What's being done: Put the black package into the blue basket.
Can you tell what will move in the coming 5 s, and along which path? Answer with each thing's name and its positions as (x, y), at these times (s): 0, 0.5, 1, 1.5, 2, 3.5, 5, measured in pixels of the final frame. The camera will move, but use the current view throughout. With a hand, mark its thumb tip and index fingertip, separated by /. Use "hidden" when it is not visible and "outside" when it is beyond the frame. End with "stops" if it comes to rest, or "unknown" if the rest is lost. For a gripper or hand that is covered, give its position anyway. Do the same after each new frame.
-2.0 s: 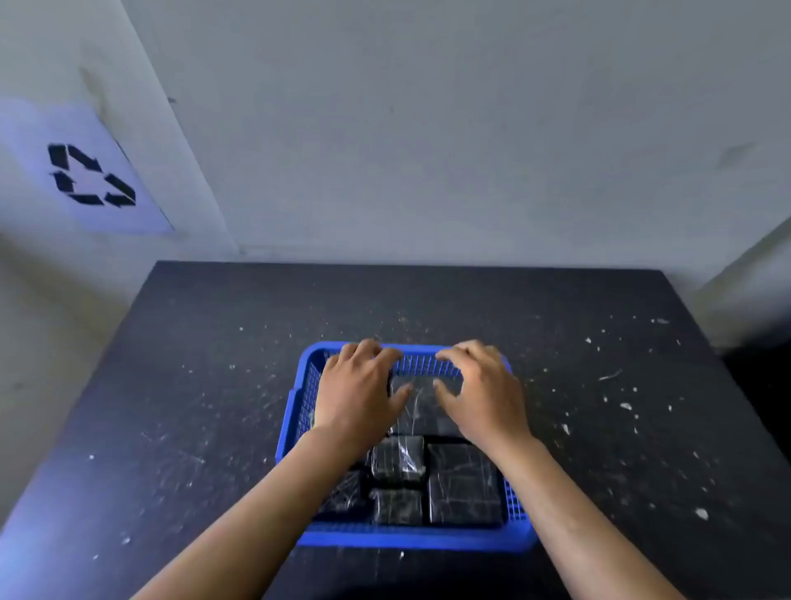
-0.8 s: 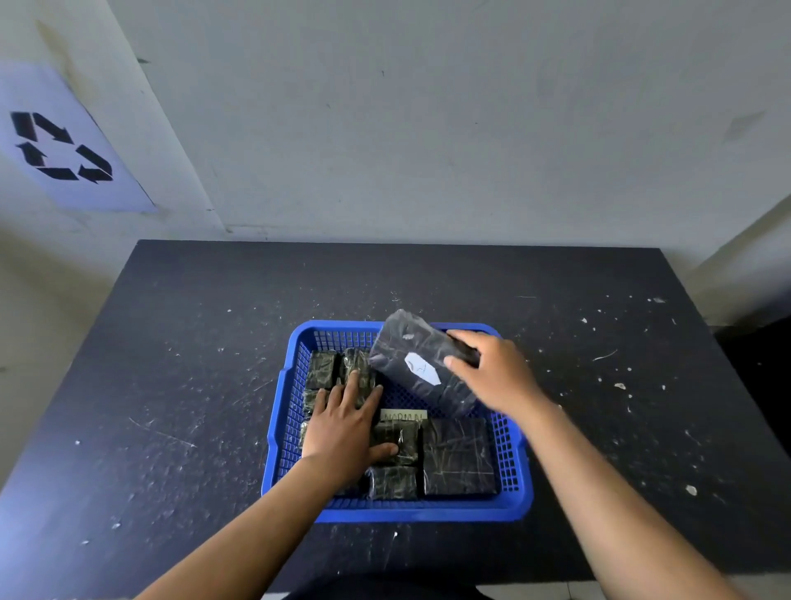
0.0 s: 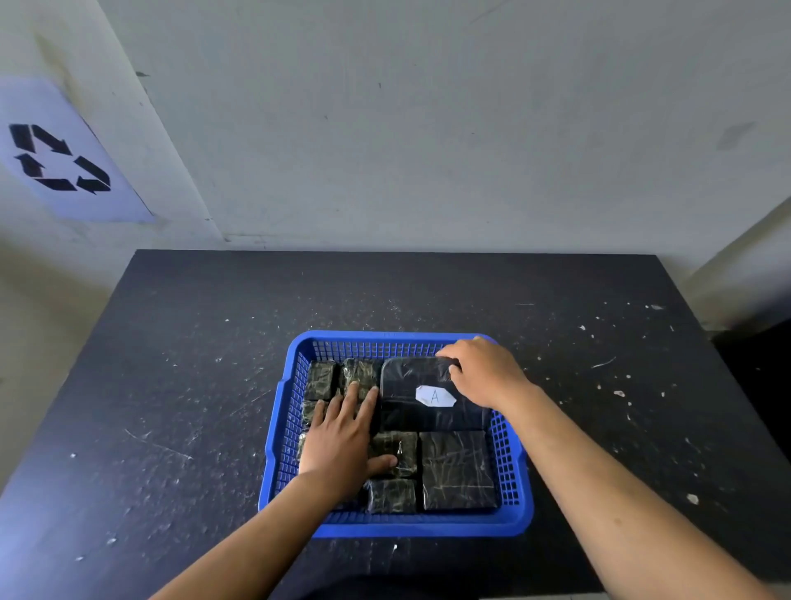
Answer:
flat square black package: (457, 469) (446, 474) (462, 450) (462, 471) (448, 475) (418, 489) (418, 489)
medium black wrapped package: (395, 450) (395, 450) (395, 450) (395, 450) (395, 450) (410, 412) (397, 444)
left hand: (397, 451)/(371, 380) (398, 452)/(391, 391) (399, 449)/(393, 389) (397, 452)/(391, 390) (402, 466)/(398, 419) (382, 422)/(380, 407) (353, 472)/(362, 454)
right hand: (458, 362)/(438, 355) (420, 441)/(446, 442) (458, 444)/(452, 425) (483, 442)/(490, 439) (458, 463)/(454, 460) (417, 403)/(436, 388) (400, 489)/(395, 468)

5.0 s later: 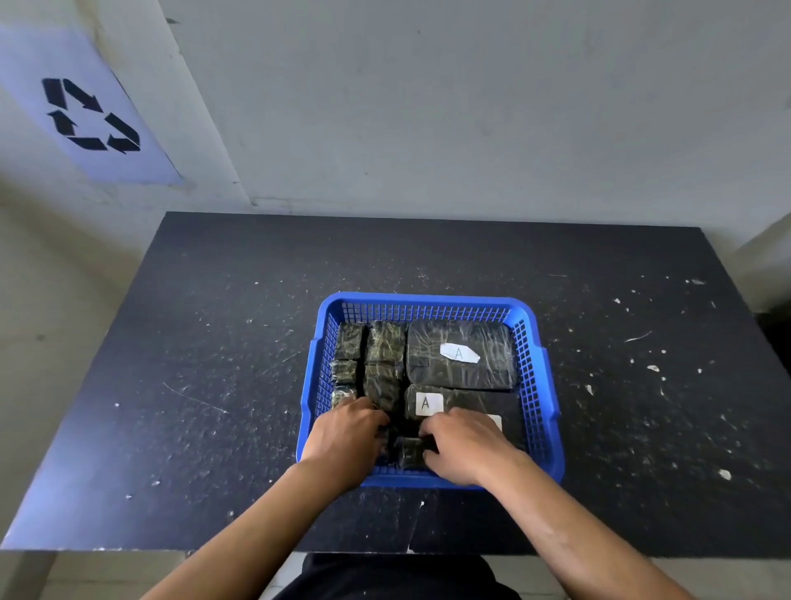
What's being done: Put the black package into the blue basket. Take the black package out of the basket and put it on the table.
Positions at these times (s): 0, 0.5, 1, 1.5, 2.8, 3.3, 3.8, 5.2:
small black wrapped package: (414, 453) (417, 441) (411, 398) (422, 442) (412, 452) stops
long black wrapped package: (384, 365) (384, 365) (384, 365) (384, 365) (384, 365) (376, 365) (371, 358) (380, 322)
left hand: (383, 431)/(391, 415) (384, 421)/(387, 416) (407, 399)/(412, 375) (381, 411)/(392, 397) (356, 434)/(362, 425) (347, 412)/(350, 370) (343, 415)/(342, 393) (361, 337)/(351, 329)
right hand: (429, 449)/(423, 430) (427, 462)/(427, 434) (442, 395)/(446, 372) (435, 441)/(442, 424) (384, 418)/(396, 407) (381, 402)/(385, 373) (380, 390)/(364, 363) (410, 299)/(409, 280)

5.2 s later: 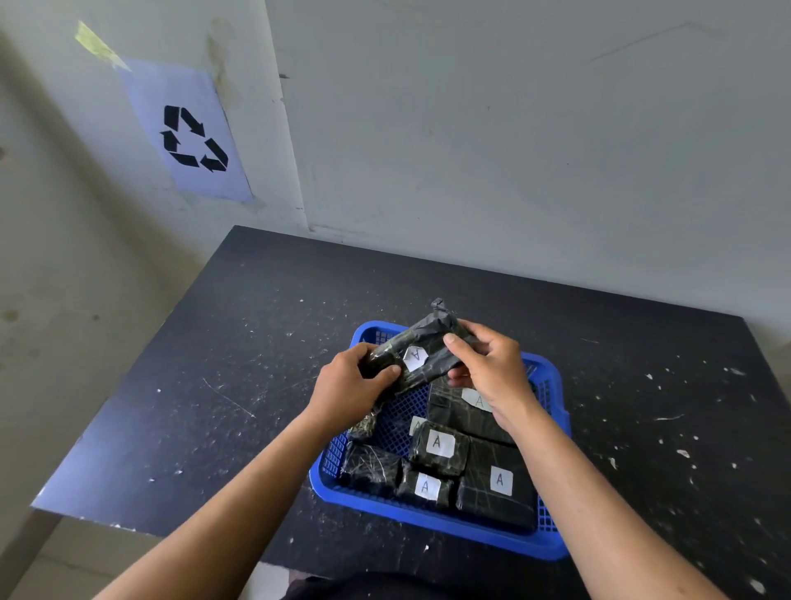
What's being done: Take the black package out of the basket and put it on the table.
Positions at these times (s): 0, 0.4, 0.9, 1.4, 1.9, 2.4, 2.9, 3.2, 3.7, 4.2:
long black wrapped package: (417, 355) (304, 378) (297, 385) stops
rectangular black wrapped package: (371, 469) (371, 469) (358, 460) (399, 396) (411, 410) (377, 474) (362, 469) stops
tiny black wrapped package: (363, 426) (363, 426) (363, 426) (363, 426) (363, 426) (363, 426) (365, 425) (368, 423) (374, 420) (393, 413)
left hand: (397, 366)/(388, 357) (286, 394)/(286, 406) (328, 400)/(333, 385) (398, 391)/(399, 346) (369, 401)/(390, 363) (353, 420)/(359, 399) (358, 438)/(366, 404) (356, 437)/(364, 392) (365, 471)/(355, 408) (372, 467)/(363, 431)
right hand: (448, 339)/(449, 321) (369, 473)/(377, 449) (377, 480)/(374, 441) (415, 383)/(396, 389) (413, 404)/(407, 397) (377, 456)/(377, 447) (364, 451)/(369, 457) (369, 439)/(378, 426) (370, 440)/(377, 411) (389, 423)/(393, 409)

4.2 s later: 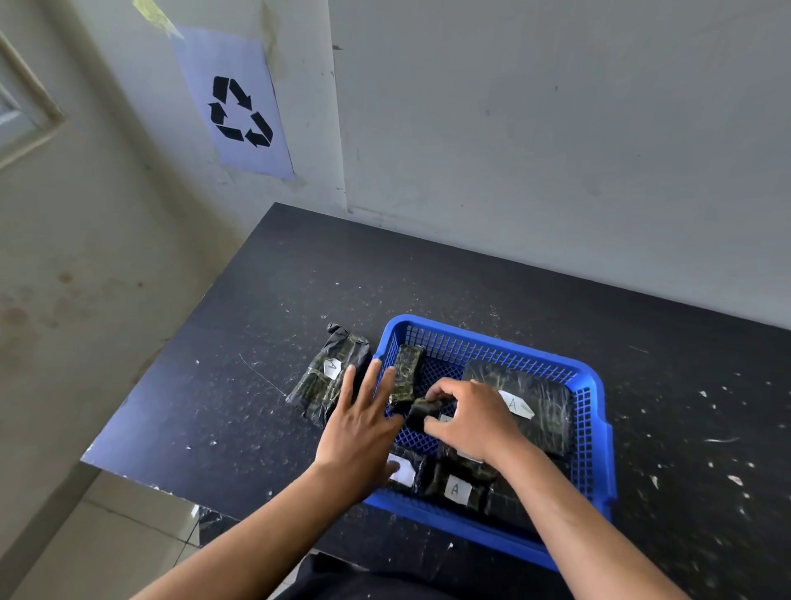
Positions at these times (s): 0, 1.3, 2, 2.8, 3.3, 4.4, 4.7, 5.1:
tiny black wrapped package: (428, 409) (397, 419) (389, 425) stops
tiny black wrapped package: (402, 391) (402, 391) (397, 387) (444, 374) (451, 379) (430, 369) (421, 391) (415, 396)
left hand: (401, 461)/(394, 424) (379, 408)/(387, 376) (383, 427)/(390, 414) (400, 416)/(381, 419) (405, 426)/(388, 411) (411, 361)/(430, 383) (409, 351)/(403, 391) (385, 398)/(388, 380)
right hand: (422, 419)/(426, 405) (402, 410)/(417, 414) (393, 403)/(398, 370) (453, 372)/(456, 372) (464, 379)/(464, 378) (434, 381)/(439, 350) (416, 397)/(422, 374) (417, 394)/(436, 409)

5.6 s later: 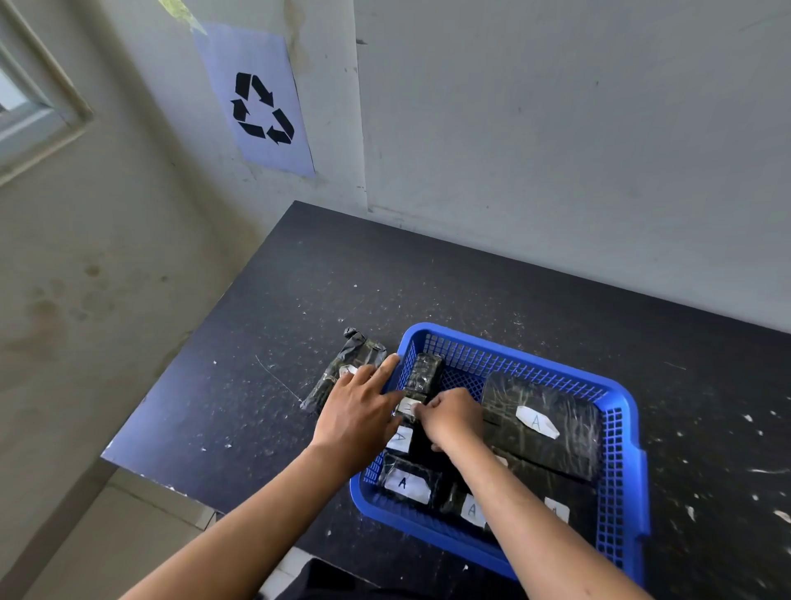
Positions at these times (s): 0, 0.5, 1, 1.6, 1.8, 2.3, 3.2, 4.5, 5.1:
tiny black wrapped package: (425, 372) (426, 371) (425, 368) (480, 367) (496, 375) (491, 382) (452, 379) (424, 375) (421, 375)
left hand: (400, 412)/(400, 394) (412, 414)/(393, 416) (404, 417)/(383, 425) (428, 412)/(426, 391) (492, 411)/(471, 340) (448, 413)/(433, 348) (396, 426)/(391, 433) (400, 425)/(404, 424) (394, 422)/(401, 427)
right hand: (413, 404)/(422, 424) (424, 365)/(441, 391) (439, 369)/(437, 366) (485, 362)/(479, 371) (503, 366)/(479, 375) (478, 397)/(494, 386) (456, 372)/(470, 368) (431, 373)/(438, 368) (425, 381)/(431, 373)

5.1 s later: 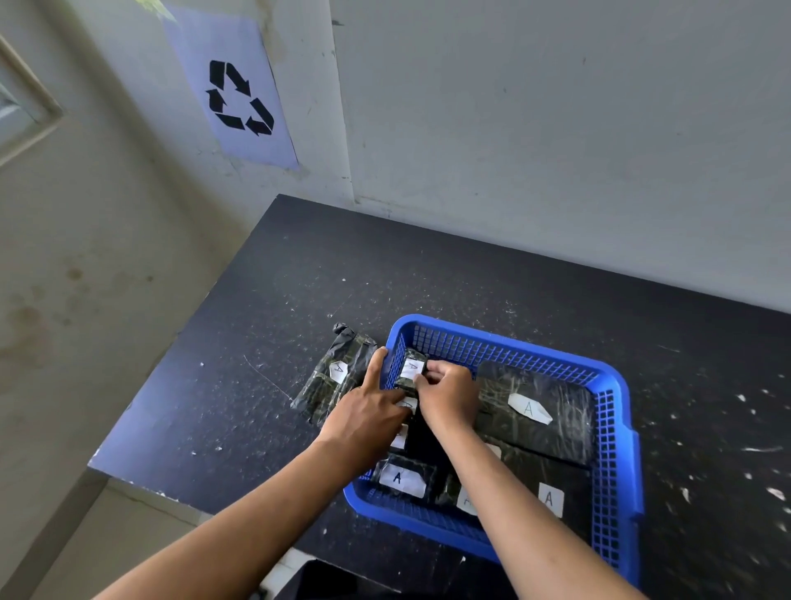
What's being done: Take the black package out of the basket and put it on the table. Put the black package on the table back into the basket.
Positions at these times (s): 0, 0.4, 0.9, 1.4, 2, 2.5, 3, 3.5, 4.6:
long black wrapped package: (336, 374) (336, 374) (331, 361) (440, 309) (443, 406) (443, 413) (496, 428) stops
left hand: (386, 417)/(394, 422) (400, 394)/(409, 384) (336, 396)/(309, 339) (429, 361)/(384, 291) (417, 420)/(417, 388) (419, 419)/(420, 387) (418, 420)/(418, 387) (404, 411)/(414, 360) (439, 339)/(434, 288)
right hand: (417, 374)/(423, 366) (434, 375)/(434, 363) (369, 377)/(374, 360) (443, 312)/(456, 314) (453, 402)/(472, 399) (436, 414)/(453, 364) (457, 441)/(460, 383) (574, 443)/(608, 405) (593, 379)/(611, 358)

